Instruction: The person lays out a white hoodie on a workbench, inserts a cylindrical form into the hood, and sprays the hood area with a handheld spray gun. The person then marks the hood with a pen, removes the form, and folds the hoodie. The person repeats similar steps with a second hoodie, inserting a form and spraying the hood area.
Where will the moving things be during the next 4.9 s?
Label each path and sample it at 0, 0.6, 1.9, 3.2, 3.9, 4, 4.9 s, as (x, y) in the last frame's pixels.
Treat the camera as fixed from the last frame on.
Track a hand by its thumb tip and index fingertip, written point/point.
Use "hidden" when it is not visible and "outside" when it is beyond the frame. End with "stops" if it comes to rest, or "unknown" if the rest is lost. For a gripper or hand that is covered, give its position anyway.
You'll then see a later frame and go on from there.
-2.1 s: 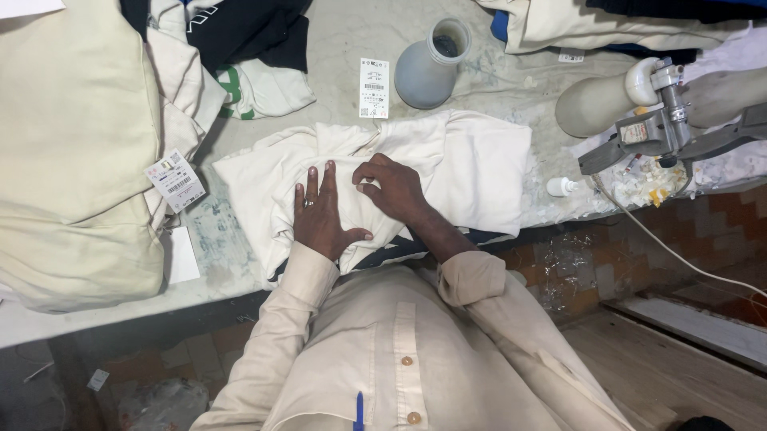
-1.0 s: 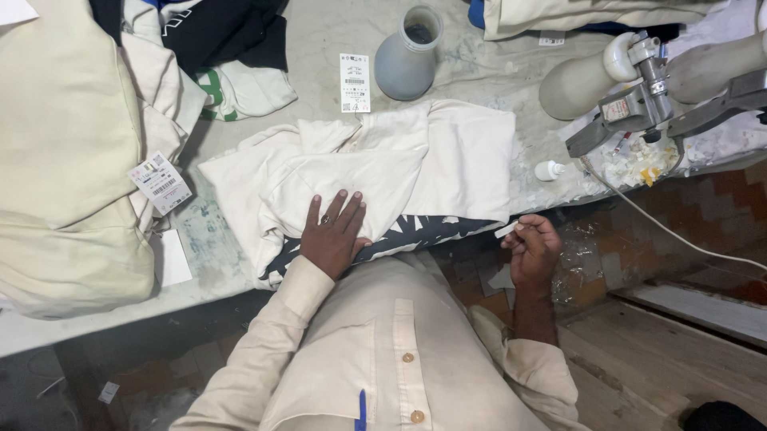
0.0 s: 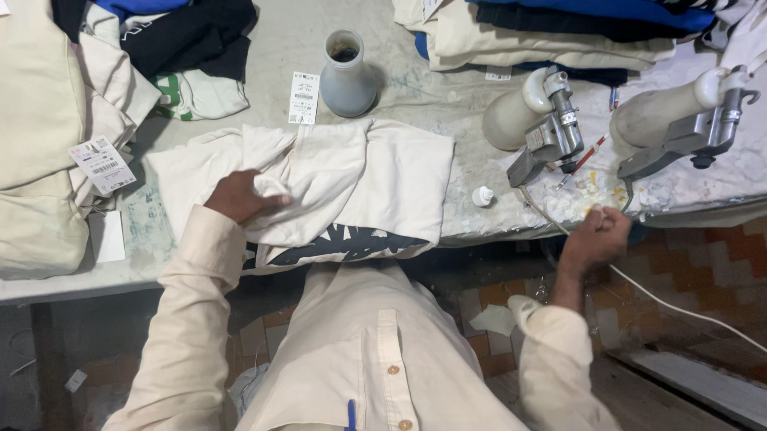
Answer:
white hoodie with black print: (309, 194) (315, 185) (328, 169) (301, 165) stops
grey spray gun with bottle: (537, 123) (537, 123) (537, 123) (459, 234) (441, 220) stops
left hand: (285, 204)/(261, 182) (306, 151)/(312, 102) (384, 85)/(366, 39) (379, 122)/(358, 82) (385, 124)/(362, 92) stops
right hand: (598, 205)/(607, 203) (345, 135)/(336, 125) (366, 111)/(369, 103) (440, 287)/(466, 264) (420, 274)/(453, 252) stops

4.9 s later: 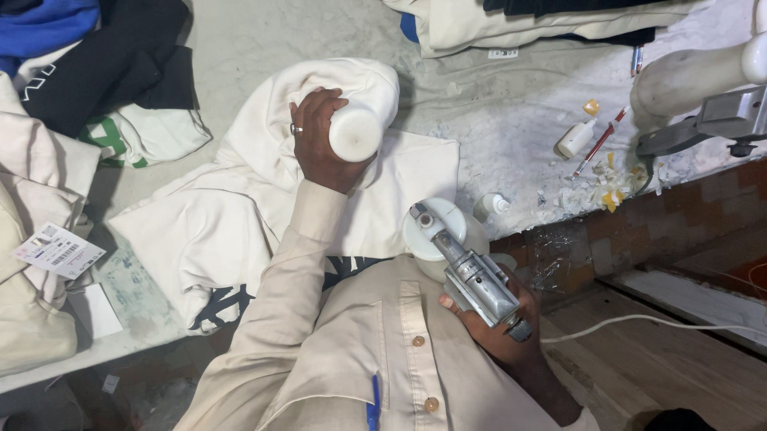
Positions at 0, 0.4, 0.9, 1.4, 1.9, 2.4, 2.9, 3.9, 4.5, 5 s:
white hoodie with black print: (285, 201) (285, 201) (286, 201) (285, 201) (284, 200) (285, 200) (284, 201) (308, 185) (330, 223) (316, 227)
grey spray gun with bottle: (463, 263) (462, 264) (463, 265) (464, 265) (465, 264) (468, 262) (465, 266) (539, 96) stops
left hand: (376, 134)/(343, 104) (376, 135)/(343, 105) (376, 134)/(342, 103) (376, 133)/(342, 103) (376, 132)/(342, 102) (376, 131)/(341, 101) (375, 133)/(341, 102) (274, 24)/(250, 14) (303, 184)/(310, 161) (291, 163)/(272, 143)
right hand: (440, 302)/(470, 272) (438, 302)/(466, 276) (438, 302)/(468, 276) (440, 303)/(468, 276) (442, 302)/(473, 272) (440, 301)/(472, 273) (441, 302)/(471, 276) (511, 123)/(519, 108) (475, 208)/(490, 172) (404, 220)/(413, 184)

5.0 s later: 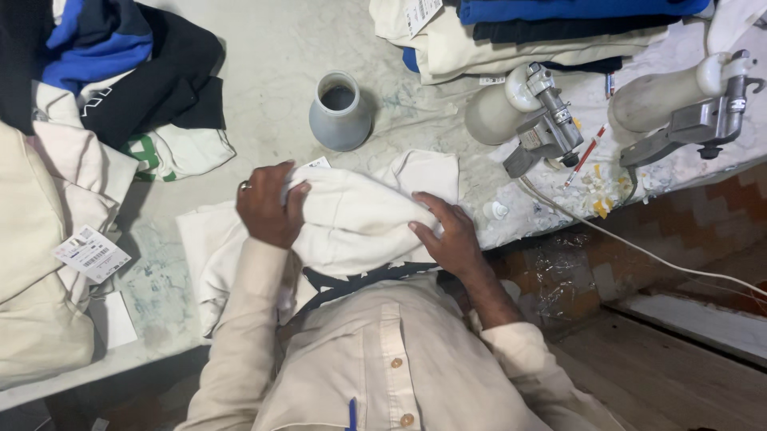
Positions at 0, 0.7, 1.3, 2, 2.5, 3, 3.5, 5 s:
red pencil: (586, 156) (586, 156) (593, 154) (505, 215) (422, 210) (416, 213) (394, 217) (419, 218)
left hand: (308, 175)/(293, 157) (365, 241)/(365, 200) (355, 252)/(367, 236) (368, 237)/(364, 206) (374, 236)/(371, 205) (376, 236)/(373, 204) (375, 234)/(373, 203) (372, 232)/(367, 191)
right hand: (411, 229)/(418, 194) (369, 247)/(391, 193) (584, 164)/(588, 166) (472, 229)/(474, 214) (389, 222)/(399, 208) (387, 221)/(393, 211) (374, 223)/(383, 218) (387, 220)/(387, 214)

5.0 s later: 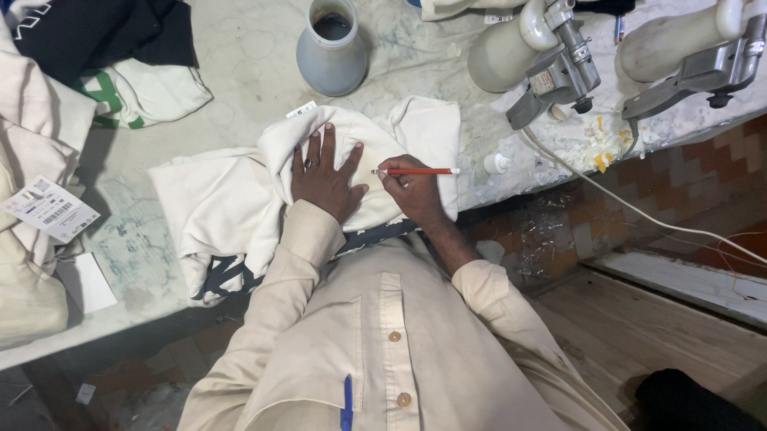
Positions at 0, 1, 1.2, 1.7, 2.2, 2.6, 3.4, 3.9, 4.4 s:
red pencil: (416, 171) (410, 173) (410, 171) (576, 183) (459, 175) (407, 155) (449, 157) (598, 152) (609, 63)
left hand: (366, 188)/(359, 143) (366, 189)/(360, 144) (366, 190)/(361, 144) (354, 185)/(345, 158) (339, 180)/(336, 156) (341, 184)/(346, 158) (341, 184)/(344, 160) (294, 167)/(278, 145) (258, 145)/(243, 136)
right hand: (382, 174)/(381, 167) (381, 177)/(379, 172) (381, 177)/(379, 171) (544, 189)/(538, 201) (420, 179)/(419, 169) (379, 167)/(379, 160) (412, 169)/(416, 163) (574, 148)/(574, 171) (651, 100)/(647, 109)

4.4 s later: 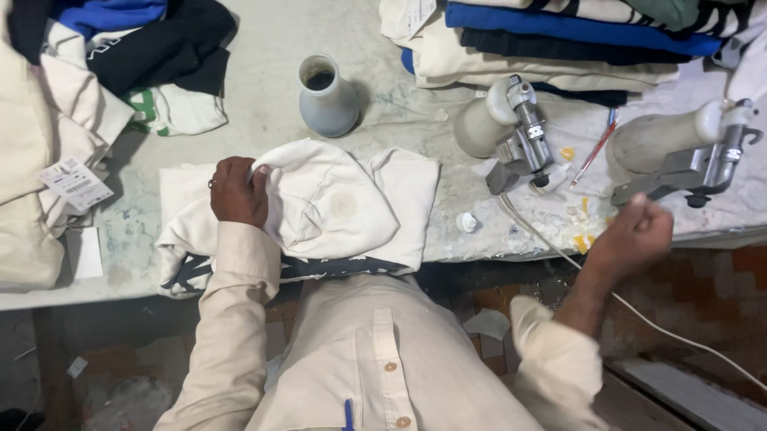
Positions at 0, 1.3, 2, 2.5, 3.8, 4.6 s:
white hoodie with black print: (302, 219) (299, 225) (302, 220) (298, 223) (303, 223) (296, 178)
left hand: (264, 170)/(253, 161) (315, 206)/(313, 181) (316, 201)/(306, 170) (316, 285)/(322, 259) (302, 242)/(291, 197) (248, 45)/(250, 34)
right hand: (640, 193)/(637, 202) (325, 252)/(338, 236) (338, 260)/(340, 246) (324, 219)/(345, 216) (323, 266)/(352, 211) (377, 148)/(386, 139)

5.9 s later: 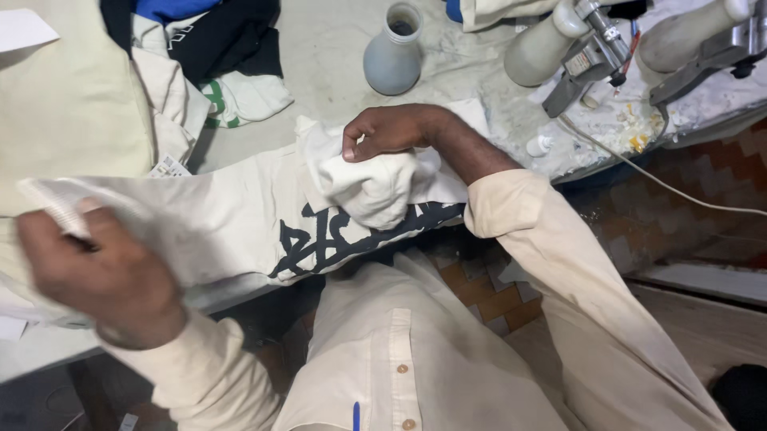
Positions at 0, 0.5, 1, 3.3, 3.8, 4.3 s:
white hoodie with black print: (312, 210) (375, 188) (365, 188) outside outside outside
left hand: (106, 211)/(111, 218) (399, 211)/(394, 185) (316, 270)/(280, 252) outside (301, 121)/(285, 111) (331, 164)/(320, 147)
right hand: (351, 146)/(350, 150) (483, 218)/(480, 216) (423, 261)/(420, 242) outside outside (585, 103)/(584, 94)

